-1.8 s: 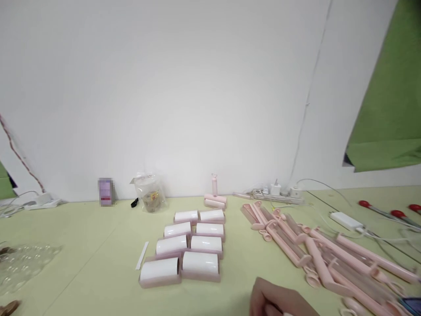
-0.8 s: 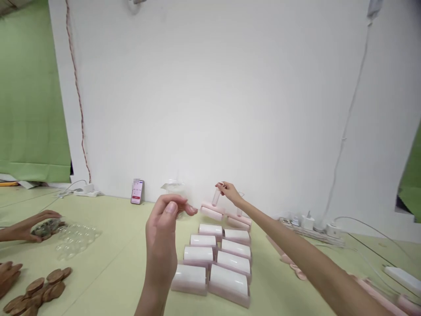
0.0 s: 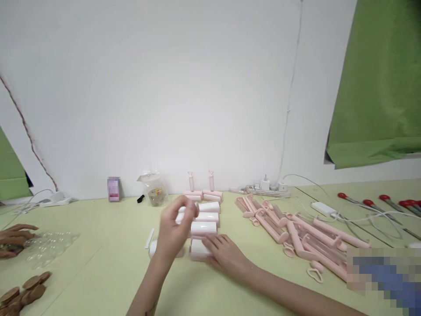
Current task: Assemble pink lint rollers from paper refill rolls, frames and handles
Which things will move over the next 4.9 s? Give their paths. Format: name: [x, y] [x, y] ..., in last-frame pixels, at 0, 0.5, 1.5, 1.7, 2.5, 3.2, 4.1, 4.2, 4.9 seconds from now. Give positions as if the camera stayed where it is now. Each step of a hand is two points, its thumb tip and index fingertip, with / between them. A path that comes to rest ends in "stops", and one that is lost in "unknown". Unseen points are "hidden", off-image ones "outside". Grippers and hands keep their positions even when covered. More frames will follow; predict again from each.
white paper refill roll: [203, 248] [252, 240] [265, 253] [258, 265] [255, 286] [242, 255] [253, 252] [243, 249] [222, 254]
translucent roller cover: [201, 258] [253, 244] [250, 273] stops
round pink end cap: hidden hidden hidden [238, 259] [231, 251] [224, 241] [249, 266] [240, 271] [225, 279]
round pink end cap: hidden hidden [259, 267] [251, 277] [252, 310] [263, 267] [257, 232] [247, 226] [217, 229]
left hand: [193, 201]/[197, 214] [255, 225]/[241, 216] [240, 257]/[233, 235] [236, 248]/[240, 245] [231, 250]/[237, 242] [228, 253]/[227, 233] [243, 262]/[219, 230] [228, 234]/[224, 225] [214, 232]/[223, 239]
right hand: [210, 260]/[200, 245] [257, 232]/[248, 237] [260, 236]/[252, 237] [251, 248]/[246, 254] [243, 262]/[241, 274] [265, 237]/[250, 237] [250, 272]/[253, 221] [247, 281]/[240, 220] [261, 212]/[261, 213]

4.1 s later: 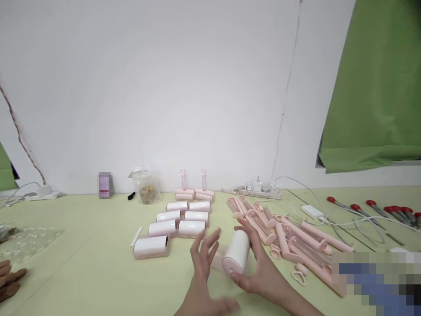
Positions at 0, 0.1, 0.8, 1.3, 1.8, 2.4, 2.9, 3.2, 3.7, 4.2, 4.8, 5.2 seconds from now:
white paper refill roll: [237, 252] [227, 249] [204, 255] [216, 246] [229, 258] [223, 278] [223, 285] [222, 285] [226, 294] [234, 263] [223, 277] [226, 281]
translucent roller cover: [218, 261] [218, 261] [218, 261] [218, 261] [218, 261] [218, 261] [218, 261] [218, 261] [218, 261] [218, 261] [218, 261] [208, 285]
pink roller frame: [262, 228] [262, 228] [256, 224] [239, 243] [238, 250] [234, 292] [236, 297] [234, 299] [239, 308] [248, 266] [220, 262] [227, 269]
round pink end cap: [232, 267] [222, 271] [207, 278] [228, 265] hidden hidden hidden hidden hidden hidden hidden hidden
round pink end cap: [242, 233] [233, 226] [204, 228] [205, 225] hidden hidden hidden hidden hidden [243, 245] hidden hidden
left hand: [225, 262]/[206, 229] [213, 233]/[211, 224] [199, 231]/[209, 239] [208, 227]/[205, 226] [223, 238]/[215, 230] [233, 314]/[228, 251] outside/[234, 268] outside/[235, 267] outside/[237, 275] [242, 281]/[236, 236] [214, 292]/[205, 247] [214, 292]/[217, 263]
right hand: [232, 272]/[239, 221] [228, 282]/[226, 220] [250, 212]/[250, 214] [232, 232]/[230, 241] [236, 245]/[235, 251] [248, 289]/[238, 282] [247, 297]/[245, 298] [247, 300]/[246, 302] [251, 303]/[240, 289] [243, 264]/[234, 250] [215, 268]/[212, 263] [242, 206]/[242, 213]

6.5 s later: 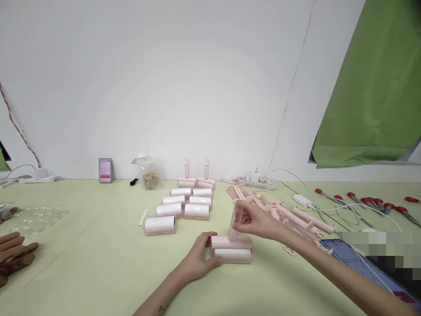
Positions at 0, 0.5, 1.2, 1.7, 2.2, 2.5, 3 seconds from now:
white paper refill roll: [233, 253] [234, 257] [235, 265] [238, 260] [238, 255] stops
translucent roller cover: [234, 260] [236, 262] [239, 265] [241, 267] [239, 261] stops
pink roller frame: [232, 242] [232, 246] [235, 252] [236, 247] [239, 245] [242, 247] [243, 245]
pink heart-shaped handle cap: hidden hidden hidden hidden [254, 206] [237, 199] [239, 208]
left hand: [220, 262]/[216, 237] [223, 266]/[217, 240] [249, 281]/[230, 259] [223, 266]/[223, 244] [247, 224]/[241, 212] [247, 224]/[243, 230] [244, 231]/[239, 232]
right hand: [235, 226]/[241, 219] [236, 233]/[237, 225] [236, 229]/[244, 227] [263, 222]/[263, 222] [257, 201]/[251, 211] [239, 205]/[234, 195] [235, 220]/[239, 215]

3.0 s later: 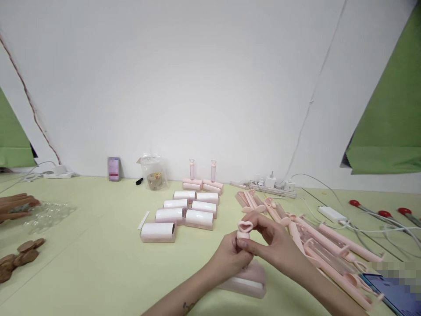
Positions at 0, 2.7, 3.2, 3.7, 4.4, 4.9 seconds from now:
white paper refill roll: [245, 284] [189, 190] [190, 188] [190, 188] hidden hidden
pink roller frame: [250, 273] [190, 185] stops
translucent pink handle tube: [243, 248] [191, 174] stops
pink heart-shaped handle cap: [245, 228] [190, 165] stops
white paper refill roll: [199, 218] [199, 218] [197, 217] [242, 228] [261, 235] [273, 227]
translucent roller cover: [199, 226] [199, 226] [195, 222] [242, 231] [239, 219] [218, 264]
round pink end cap: hidden hidden hidden hidden [250, 233] [260, 227]
right hand: [241, 240]/[247, 233] [185, 170]/[186, 166] [192, 232]/[193, 212] [247, 223]/[237, 224] [262, 222]/[252, 220] [267, 219]/[265, 212]

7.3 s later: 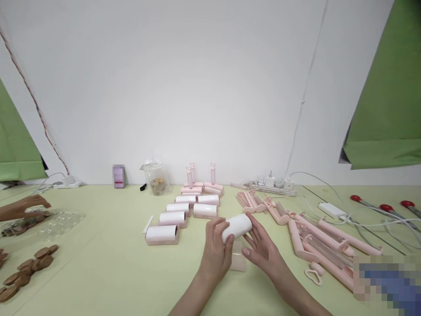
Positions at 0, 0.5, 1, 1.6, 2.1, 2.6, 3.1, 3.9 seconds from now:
white paper refill roll: [236, 227] [240, 240] [214, 231] [217, 230] [231, 239] [237, 246] [241, 260] [250, 271]
pink roller frame: [253, 202] [253, 202] [255, 202] [256, 195] [248, 243] [249, 247] [244, 288] [254, 299]
round pink end cap: [227, 244] [239, 265] [218, 250] [224, 249] [238, 264] hidden hidden hidden
round pink end cap: [250, 221] [241, 214] [209, 208] [208, 209] [222, 215] hidden hidden hidden
left hand: [228, 237]/[231, 225] [231, 222]/[231, 217] [212, 214]/[206, 208] [214, 214]/[205, 208] [228, 223]/[219, 215] [244, 234]/[227, 215] [256, 302]/[250, 243] outside/[254, 271]
right hand: [243, 244]/[247, 214] [241, 266]/[240, 208] [244, 194]/[245, 192] [249, 194]/[250, 196] [242, 239]/[236, 224] [247, 239]/[241, 222] [257, 263]/[247, 246] [278, 275]/[271, 285]

